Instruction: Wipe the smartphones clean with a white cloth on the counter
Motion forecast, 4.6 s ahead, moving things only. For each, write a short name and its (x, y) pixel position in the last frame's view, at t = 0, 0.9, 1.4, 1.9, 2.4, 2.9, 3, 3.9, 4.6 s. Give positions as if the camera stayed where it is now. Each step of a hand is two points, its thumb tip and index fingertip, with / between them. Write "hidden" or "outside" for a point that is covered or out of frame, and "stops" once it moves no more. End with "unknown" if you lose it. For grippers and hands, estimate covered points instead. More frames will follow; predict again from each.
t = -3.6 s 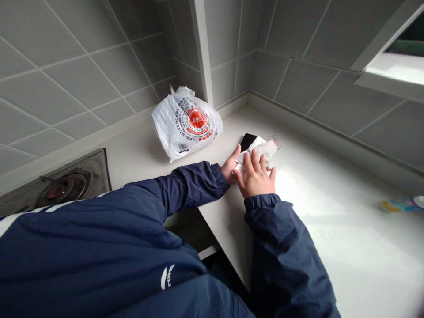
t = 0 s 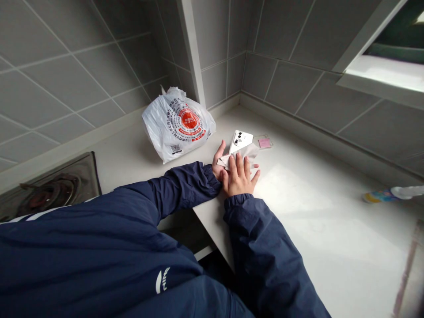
white-backed smartphone: (238, 151) (237, 150) (237, 150) (236, 151) (243, 154) (247, 163) (245, 159) stops
white cloth: (241, 157) (239, 157) (240, 157) (231, 160) (250, 150) (261, 147) (259, 152) (266, 162) (266, 153)
left hand: (225, 143)/(252, 149) (224, 142)/(251, 146) (223, 141)/(248, 143) (220, 141)/(245, 144) (229, 147)/(254, 148) (236, 151)/(254, 151) (232, 148)/(253, 146) (240, 154)/(250, 151) (237, 149)/(255, 153)
right hand: (224, 170)/(231, 157) (225, 171)/(228, 158) (225, 171)/(230, 158) (220, 173)/(224, 159) (231, 169)/(237, 152) (242, 161)/(256, 142) (236, 164)/(250, 147) (256, 159)/(261, 171) (251, 160)/(248, 155)

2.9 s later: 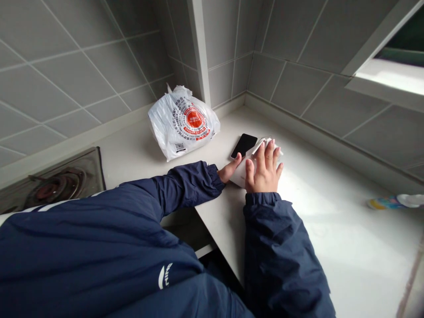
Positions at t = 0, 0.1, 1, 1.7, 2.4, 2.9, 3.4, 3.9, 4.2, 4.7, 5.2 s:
white-backed smartphone: (251, 164) (249, 161) (251, 160) (248, 159) (249, 158) (246, 172) (246, 165) (247, 159) (245, 157) (250, 162) (245, 173)
white cloth: (266, 149) (264, 153) (271, 164) (271, 155) (251, 157) (265, 148) (260, 154) (248, 174) (250, 173) (257, 158) (262, 149)
left hand: (241, 152)/(259, 152) (237, 149)/(258, 148) (245, 155)/(255, 152) (241, 150)/(260, 155) (237, 149)/(261, 151) (243, 157)/(264, 172) (236, 149)/(258, 153) (230, 145)/(256, 152) (229, 144)/(256, 150) (235, 148)/(261, 156) (241, 153)/(264, 178)
right hand: (246, 162)/(261, 144) (241, 165)/(255, 148) (261, 161)/(265, 173) (256, 161)/(253, 157) (235, 169)/(243, 153) (243, 164)/(259, 146) (234, 168)/(241, 152) (220, 187)/(230, 170) (226, 186)/(235, 170) (235, 170)/(251, 153) (247, 163)/(264, 147)

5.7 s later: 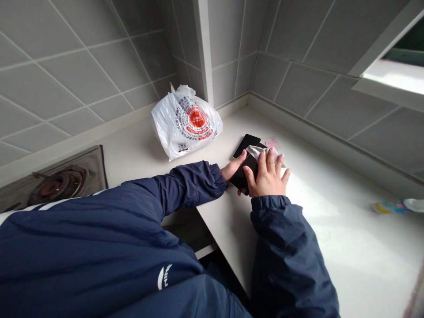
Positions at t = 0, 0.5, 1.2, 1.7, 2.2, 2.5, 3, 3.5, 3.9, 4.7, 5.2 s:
white-backed smartphone: (248, 170) (250, 161) (249, 161) (253, 162) (253, 164) (254, 163) (253, 163) (251, 161) (248, 159) (250, 169) (250, 160)
white cloth: (265, 155) (255, 170) (253, 174) (257, 170) (258, 167) (258, 165) (258, 167) (253, 176) (252, 176) (267, 152) (254, 174)
left hand: (246, 154)/(267, 170) (236, 145)/(254, 158) (238, 146)/(262, 153) (239, 148)/(259, 158) (242, 149)/(265, 159) (242, 150)/(267, 158) (242, 150)/(266, 161) (239, 149)/(263, 156) (236, 145)/(261, 153) (244, 152)/(268, 155) (240, 148)/(264, 156)
right hand: (246, 167)/(263, 152) (229, 182)/(238, 165) (226, 193)/(233, 171) (230, 184)/(239, 164) (233, 180)/(242, 162) (236, 176)/(248, 159) (235, 178)/(248, 162) (227, 191)/(237, 171) (226, 195)/(236, 172) (240, 169)/(260, 151) (224, 188)/(237, 169)

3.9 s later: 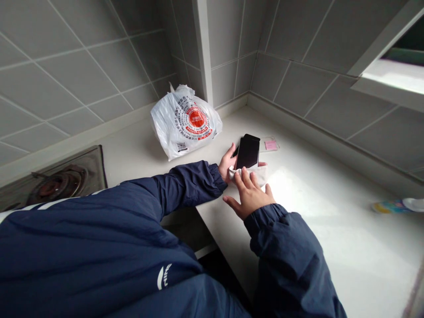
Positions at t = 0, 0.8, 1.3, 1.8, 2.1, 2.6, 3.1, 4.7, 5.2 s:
white-backed smartphone: (248, 159) (250, 169) (250, 160) (250, 158) (252, 160) (252, 160) (251, 158) hidden (249, 157)
white cloth: (251, 176) (267, 152) (253, 174) (258, 177) (256, 170) (256, 173) (253, 175) (268, 154) (253, 170)
left hand: (235, 145)/(261, 153) (244, 152)/(267, 155) (240, 148)/(263, 155) (240, 148)/(265, 155) (242, 150)/(268, 161) (242, 150)/(269, 166) (239, 147)/(265, 155) unknown
right hand: (225, 195)/(235, 172) (240, 169)/(260, 151) (224, 188)/(236, 169) (226, 191)/(241, 171) (230, 183)/(247, 165) (227, 187)/(244, 166) (220, 195)/(232, 172) (238, 171)/(240, 159) (232, 186)/(234, 171)

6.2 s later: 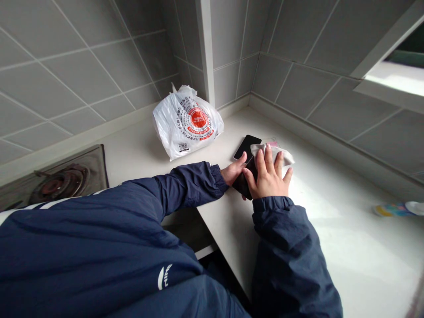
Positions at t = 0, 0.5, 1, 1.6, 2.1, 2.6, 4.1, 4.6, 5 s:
white-backed smartphone: (253, 166) (252, 169) (254, 170) (252, 168) (253, 162) (258, 161) (271, 150) stops
white cloth: (274, 155) (275, 148) (269, 165) (271, 169) (266, 194) (268, 194) (271, 173) (270, 174) (267, 175)
right hand: (246, 168)/(259, 150) (270, 159)/(278, 150) (263, 162)/(263, 162) (268, 165)/(271, 169) (258, 170)/(262, 183) (261, 172)/(257, 179) (279, 155)/(271, 165) (274, 159)/(276, 163) (273, 163)/(281, 162)

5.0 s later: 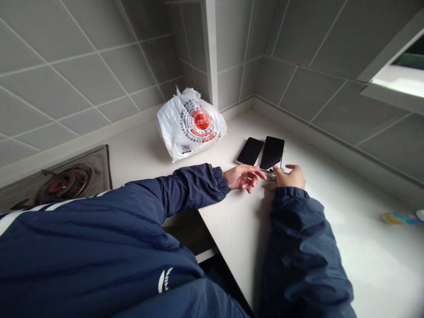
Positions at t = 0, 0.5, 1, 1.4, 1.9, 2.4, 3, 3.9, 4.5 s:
black-screen smartphone: (250, 152) (250, 152) (251, 152) (254, 154) (254, 154) (249, 156) (244, 157) (251, 162) (252, 163)
white cloth: (270, 179) (252, 183) (248, 183) (249, 178) (253, 181) (248, 187) (266, 172) (258, 166) (258, 164)
left hand: (259, 168)/(264, 179) (249, 161)/(251, 155) (249, 161)/(248, 152) (249, 160)/(246, 151) (241, 154)/(238, 141) (238, 147)/(260, 150) (237, 147)/(256, 154) (242, 149)/(262, 158) (244, 150)/(263, 156)
right hand: (276, 166)/(284, 166) (252, 170)/(253, 175) (251, 165)/(249, 172) (254, 161)/(251, 169) (258, 161)/(256, 170) (252, 167)/(251, 174) (276, 170)/(279, 168) (240, 176)/(250, 156) (250, 174)/(255, 161)

